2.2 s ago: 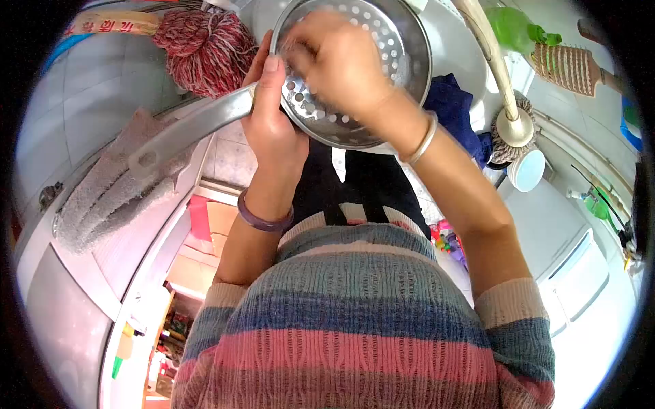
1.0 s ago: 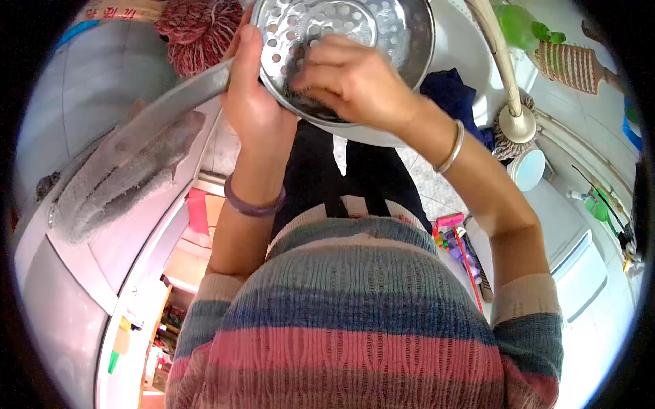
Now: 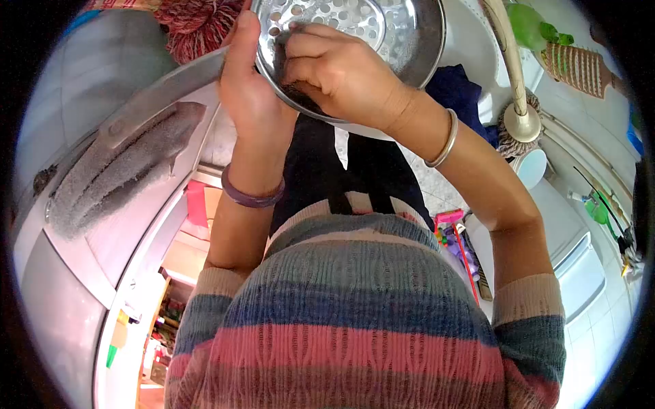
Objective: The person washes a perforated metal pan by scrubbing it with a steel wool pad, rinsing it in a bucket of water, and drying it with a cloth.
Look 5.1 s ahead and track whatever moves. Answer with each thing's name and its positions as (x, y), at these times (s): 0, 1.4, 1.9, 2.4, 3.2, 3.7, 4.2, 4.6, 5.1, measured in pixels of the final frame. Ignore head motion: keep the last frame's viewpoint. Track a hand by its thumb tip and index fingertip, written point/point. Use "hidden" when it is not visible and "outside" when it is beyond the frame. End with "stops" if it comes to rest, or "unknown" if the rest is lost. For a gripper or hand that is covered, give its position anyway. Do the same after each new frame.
perforated metal pan with long handle: (346, 33) (356, 35) (344, 30) (343, 21) (347, 25) (350, 22) (346, 16) (348, 15) (357, 24)
steel wool pad: (289, 57) (321, 60) (329, 57) (338, 38) (321, 42) (324, 37) (348, 29) (317, 48) (293, 48)
left hand: (235, 28)/(270, 7) (245, 17)/(281, 4) (236, 17)/(266, 1) (228, 13)/outside (236, 8)/outside (238, 4)/outside (228, 3)/outside (230, 2)/outside (235, 13)/outside
right hand: (312, 94)/(306, 87) (323, 83)/(315, 73) (327, 75)/(320, 66) (325, 52)/(336, 23) (309, 61)/(329, 17) (322, 53)/(338, 12) (326, 43)/(329, 12) (321, 62)/(309, 56) (299, 58)/(290, 52)

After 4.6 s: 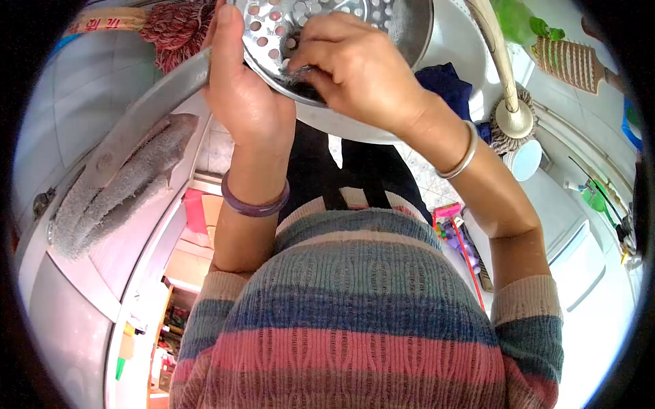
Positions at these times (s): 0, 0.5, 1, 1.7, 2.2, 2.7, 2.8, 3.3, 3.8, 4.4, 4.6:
perforated metal pan with long handle: (334, 27) (343, 35) (345, 26) (331, 23) (336, 32) (349, 35) (348, 30) (341, 29) (340, 28) (340, 21) (347, 23)
steel wool pad: (305, 61) (281, 62) (295, 64) (349, 51) (309, 80) (314, 84) (293, 73) (317, 86) (278, 63) (341, 59) (297, 64)
left hand: (215, 20)/outside (221, 31)/(256, 7) (201, 35)/(246, 1) (214, 31)/(239, 4) (210, 39)/(251, 10) (216, 38)/(259, 9) (209, 35)/(257, 4) (205, 32)/outside (210, 33)/(250, 7) (196, 30)/outside (200, 32)/outside
right hand: (309, 75)/(297, 70) (287, 72)/(278, 66) (292, 86)/(286, 63) (330, 74)/(323, 33) (324, 105)/(298, 92) (332, 106)/(314, 98) (309, 92)/(298, 84) (326, 100)/(310, 91) (294, 74)/(273, 68) (337, 68)/(329, 46) (312, 83)/(293, 73)

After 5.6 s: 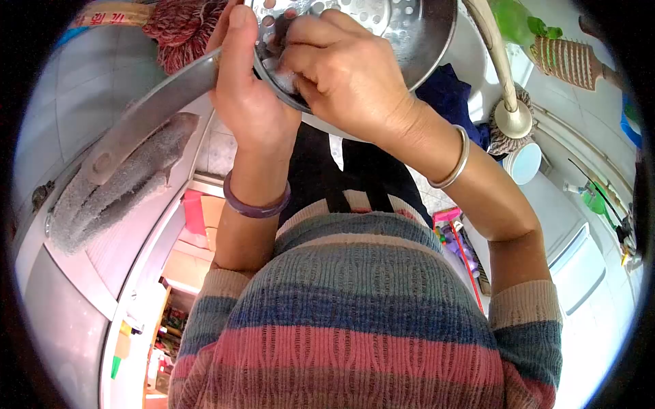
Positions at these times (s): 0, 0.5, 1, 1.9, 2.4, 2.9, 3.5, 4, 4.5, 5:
perforated metal pan with long handle: (350, 27) (343, 31) (342, 32) (357, 43) (362, 44) (363, 45) (352, 40) (363, 46) (358, 42) (355, 35)
steel wool pad: (287, 65) (289, 67) (275, 63) (284, 52) (294, 43) (295, 20) (325, 1) (290, 64) outside (284, 24)
left hand: (217, 25)/outside (221, 24)/outside (223, 26)/outside (236, 32)/(271, 9) (256, 31)/(279, 8) (250, 31)/(281, 12) (236, 42)/(272, 18) (230, 42)/(275, 20) (215, 37)/(271, 6) (211, 31)/(259, 3)
right hand: (301, 75)/(292, 72) (310, 89)/(302, 84) (289, 74)/(285, 73) (290, 52)/(290, 51) (288, 41)/(290, 35) (293, 19)/(291, 10) (313, 16)/outside (297, 60)/(278, 39) outside (289, 53)/(281, 37)

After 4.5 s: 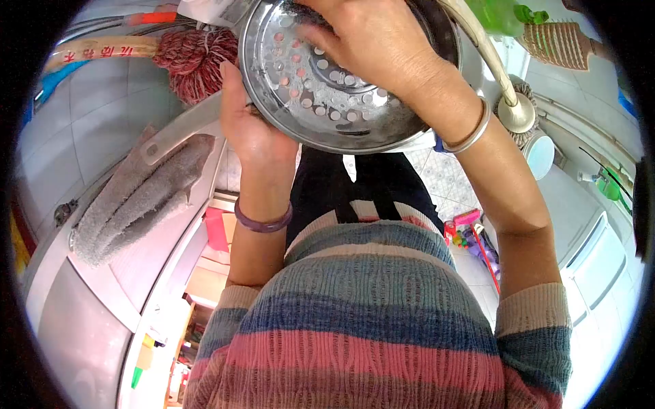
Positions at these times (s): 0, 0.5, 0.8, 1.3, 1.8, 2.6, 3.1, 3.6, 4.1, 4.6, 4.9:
perforated metal pan with long handle: (348, 59) (342, 54) (338, 51) (339, 52) (342, 58) (341, 56) (339, 56) (345, 57) (339, 57) (335, 58) (332, 59)
steel wool pad: (313, 18) (277, 51) (276, 52) (317, 34) (306, 36) (295, 43) (278, 90) (268, 49) (269, 86) (267, 52) (265, 66)
left hand: (218, 68)/(264, 35) (214, 64)/(252, 35) (213, 59)/(249, 26) (213, 60)/(245, 33) (224, 57)/(255, 34) (230, 61)/(258, 33) (225, 69)/(257, 32) (221, 74)/(255, 39) unknown
right hand: (320, 21)/outside (286, 78)/(277, 63) (296, 83)/(262, 65) (294, 65)/(295, 27) (308, 39)/(308, 6) (291, 61)/(292, 23) (288, 92)/(273, 73) (279, 55)/(270, 35) (276, 89)/(262, 74) (276, 61)/(265, 42) (272, 73)/(262, 59)

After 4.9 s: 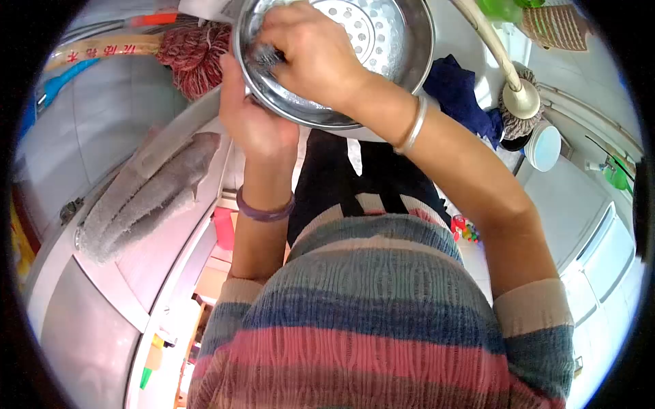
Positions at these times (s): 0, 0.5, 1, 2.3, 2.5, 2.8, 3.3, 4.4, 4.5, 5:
perforated metal pan with long handle: (334, 45) (335, 48) (333, 42) (329, 42) (331, 46) (328, 44) (329, 44) (306, 46) (308, 47) (324, 56)
steel wool pad: (268, 55) (270, 77) (263, 47) (265, 33) (271, 54) (269, 53) (269, 63) (390, 45) (410, 54) (296, 55)
left hand: (218, 63)/(248, 31) (221, 62)/(249, 32) (221, 60)/(248, 29) (228, 56)/(259, 32) (232, 52)/(258, 28) (225, 55)/(253, 29) (217, 55)/(248, 28) (202, 68)/(232, 34) (204, 72)/(235, 39) (203, 85)/(229, 39)
right hand: (275, 61)/(264, 48) (280, 76)/(266, 65) (269, 58)/(257, 44) (270, 43)/(261, 24) (276, 59)/(270, 43) (280, 58)/(268, 42) (281, 68)/(269, 55) (374, 21)/(367, 16) (396, 31)/(386, 21) (287, 54)/(280, 34)

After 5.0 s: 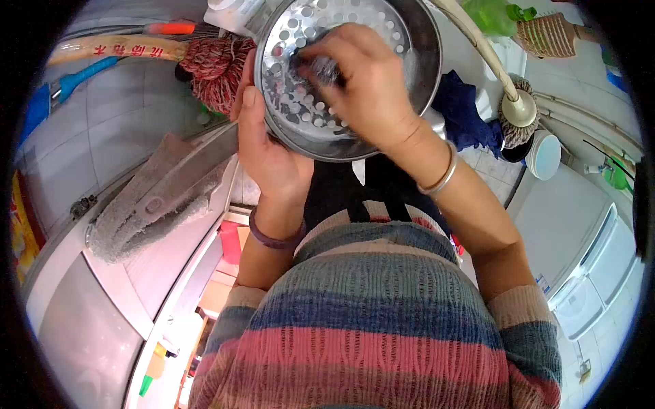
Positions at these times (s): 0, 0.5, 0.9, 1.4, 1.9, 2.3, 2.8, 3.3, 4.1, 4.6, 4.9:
perforated metal pan with long handle: (348, 72) (344, 79) (345, 80) (343, 76) (320, 65) (363, 82) (373, 79) (362, 57) (383, 57) (382, 47) (383, 49)
steel wool pad: (322, 70) (328, 58) (322, 59) (318, 73) (424, 91) (427, 84) (411, 49) (402, 38) (358, 46) hidden hidden
left hand: (242, 90)/(263, 51) (249, 95)/(259, 55) (256, 90)/(266, 54) (253, 86)/(263, 53) (216, 97)/(241, 64) (260, 116)/(301, 104) (325, 122)/(314, 100) (364, 77)/(362, 62) (379, 105)/(345, 72) (376, 99)/(373, 92) (374, 98)/(372, 97)
right hand: (314, 69)/(311, 50) (324, 70)/(320, 43) (321, 70)/(316, 42) (319, 75)/(308, 61) (433, 56)/(414, 45) (412, 85)/(409, 76) (407, 56)/(395, 39) (397, 40)/(400, 26) (354, 56)/(355, 51) (360, 63)/(356, 60) (376, 48)/(373, 40)

